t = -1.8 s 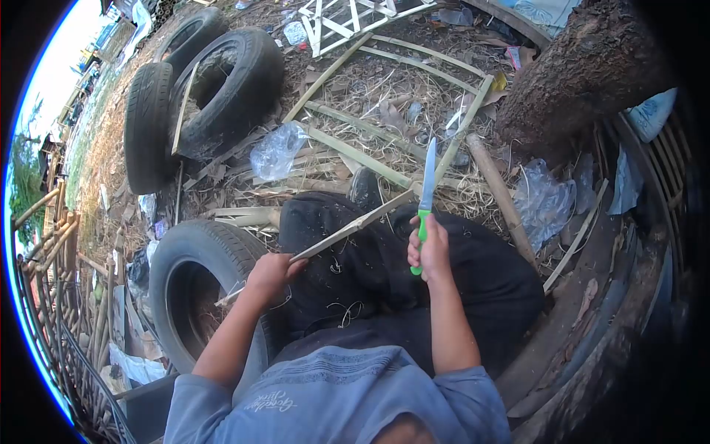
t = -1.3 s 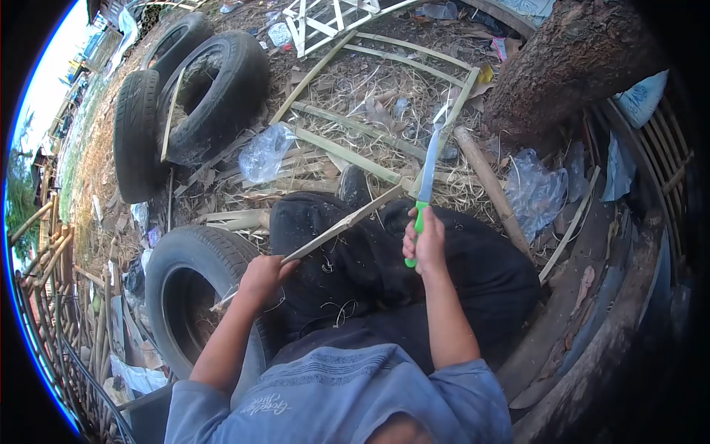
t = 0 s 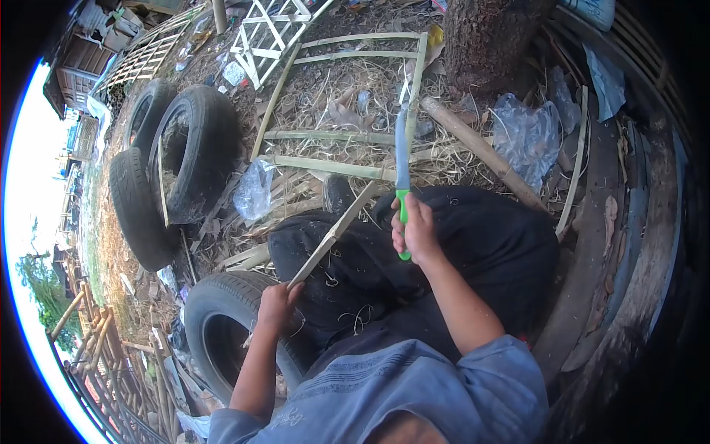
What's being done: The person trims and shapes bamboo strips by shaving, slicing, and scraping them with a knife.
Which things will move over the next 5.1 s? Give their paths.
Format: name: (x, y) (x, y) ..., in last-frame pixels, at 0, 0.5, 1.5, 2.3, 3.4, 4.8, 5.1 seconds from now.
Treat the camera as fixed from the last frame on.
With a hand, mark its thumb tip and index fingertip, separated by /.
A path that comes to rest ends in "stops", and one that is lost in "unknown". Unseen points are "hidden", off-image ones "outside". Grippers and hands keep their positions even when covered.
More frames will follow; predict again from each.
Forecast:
green-handled knife: (403, 186) (386, 202) (400, 185) (356, 224) (384, 200) (372, 214) (370, 215)
flat bamboo strip: (316, 256) (314, 257) (312, 258) (313, 259) (312, 259) (308, 269) (307, 270)
right hand: (405, 196)/(390, 214) (400, 197)/(394, 217) (407, 192)/(397, 211) (365, 227)/(362, 248) (392, 202)/(384, 224) (378, 215)/(387, 237) (376, 219)/(386, 240)

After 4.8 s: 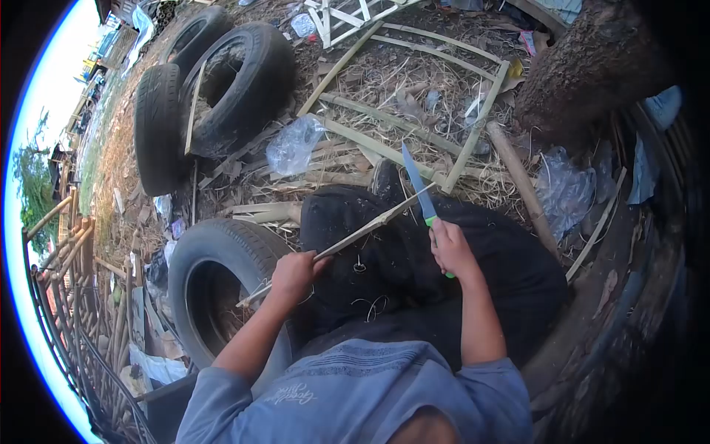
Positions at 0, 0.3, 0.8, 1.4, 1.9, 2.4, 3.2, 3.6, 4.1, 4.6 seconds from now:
green-handled knife: (428, 212) (425, 212) (426, 216) (422, 216) (421, 216) (421, 219) (414, 219) (411, 220) (413, 222) (408, 220)
right hand: (435, 216)/(433, 238) (431, 218)/(431, 240) (433, 220)/(434, 244) (427, 220)/(428, 244) (428, 218)/(428, 244) (430, 220)/(430, 246) (421, 223)/(422, 248) (419, 222)/(421, 248) (421, 223)/(423, 248) (413, 221)/(415, 242)

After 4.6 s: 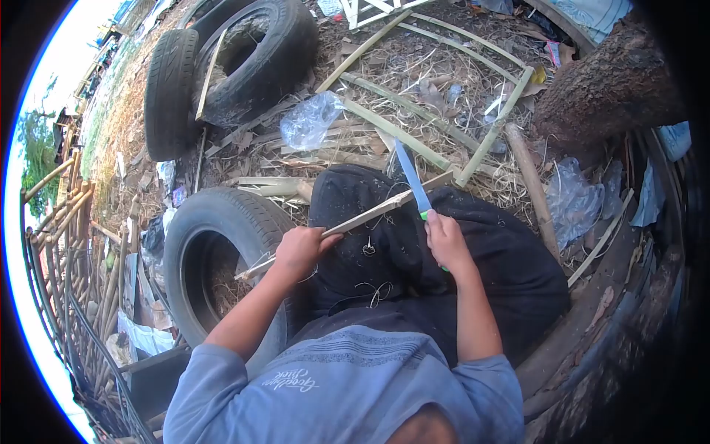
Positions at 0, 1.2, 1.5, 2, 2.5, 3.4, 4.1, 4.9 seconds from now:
green-handled knife: (424, 206) (421, 213) (425, 207) (418, 213) (430, 209) (429, 206) (421, 177) (561, 185)
right hand: (429, 208)/(428, 230) (427, 215)/(424, 241) (431, 210)/(426, 236) (425, 216)/(421, 242) (437, 212)/(435, 239) (429, 214)/(431, 234) (404, 202)/(409, 207) (531, 190)/(540, 178)

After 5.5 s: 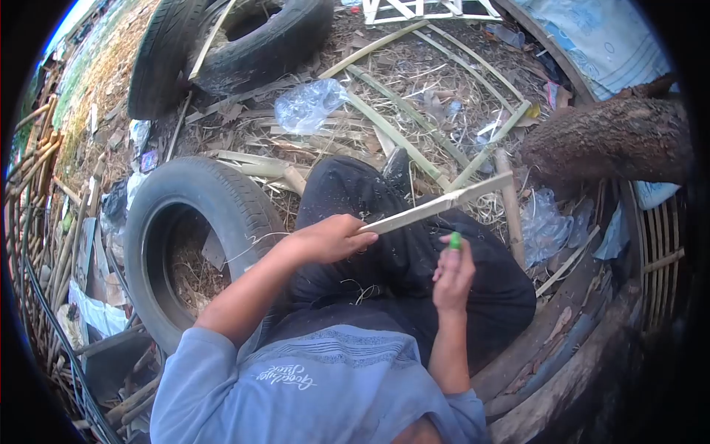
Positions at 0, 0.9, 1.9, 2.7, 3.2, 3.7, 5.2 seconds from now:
green-handled knife: (455, 242) (445, 236) (482, 236) (526, 240) (501, 244) (491, 247) (523, 287)
flat bamboo strip: (390, 222) (427, 213) (431, 238) (436, 236) (424, 242) (433, 242) (438, 238)
left hand: (376, 237)/(355, 247) (390, 242)/(377, 266) (384, 279)/(363, 299) (384, 276)/(362, 295) (380, 284)/(360, 292) (397, 246)/(390, 274) (397, 256)/(414, 229)
right hand: (450, 246)/(442, 250) (450, 253)/(462, 262) (495, 252)/(506, 256) (530, 261)/(507, 267) (503, 264)/(482, 275) (477, 263)/(461, 273) (511, 274)/(510, 265)

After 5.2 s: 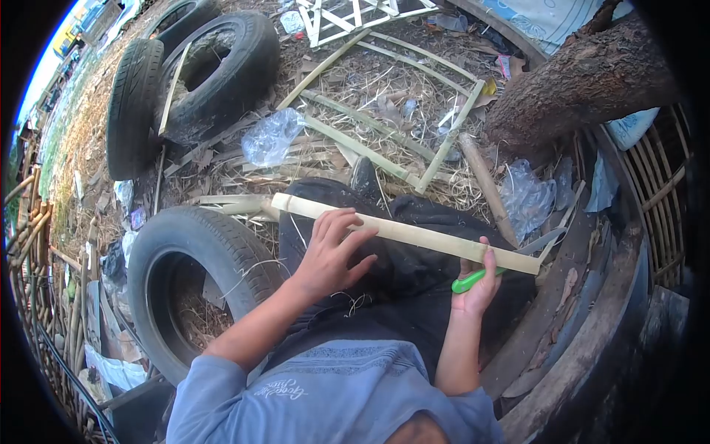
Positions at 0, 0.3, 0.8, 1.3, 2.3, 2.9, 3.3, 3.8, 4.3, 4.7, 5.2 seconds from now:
green-handled knife: (508, 260) (493, 254) (473, 213) (493, 219) (463, 256) (429, 247) (456, 220) (429, 199) (440, 188) (393, 214) (402, 211)
flat bamboo strip: (406, 233) (412, 209) (433, 159) (423, 162) (399, 149) (416, 193) (420, 181) (369, 218) (377, 213) stops
left hand: (370, 259)/(376, 229) (348, 244)/(350, 231) (341, 226)/(343, 216) (366, 216)/(361, 200) (412, 170)/(420, 170) (395, 256)/(402, 249) (354, 247)/(351, 243) (298, 261)/(293, 259) (303, 258)/(300, 254) stops
right hand: (492, 250)/(490, 242) (492, 236)/(488, 229) (487, 191)/(482, 186) (485, 210)/(478, 199) (415, 295)/(441, 288) (391, 273)/(409, 275) (458, 236)/(445, 242) (430, 211)/(426, 221) (437, 202)/(437, 217) (404, 222)/(405, 232) (406, 221)/(409, 232)

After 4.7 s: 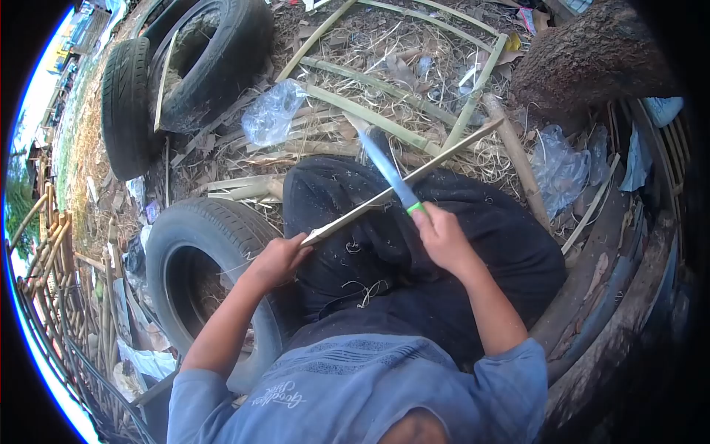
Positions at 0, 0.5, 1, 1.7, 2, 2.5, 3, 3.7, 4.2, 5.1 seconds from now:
green-handled knife: (407, 198) (418, 194) (420, 197) (359, 232) (354, 236) (386, 209) (383, 213) (372, 216) (341, 247) (467, 152)
flat bamboo strip: (388, 192) (387, 191) (387, 193) (386, 190) (385, 191) (381, 191) (381, 189) (387, 188) (391, 184) (387, 174)
right hand: (419, 207)/(422, 218) (422, 207)/(427, 218) (420, 213)/(422, 222) (365, 249)/(373, 256) (364, 250)/(375, 256) (389, 225)/(397, 236) (386, 228)/(392, 236) (375, 231)/(379, 245) (346, 258)/(357, 262) (469, 171)/(467, 183)

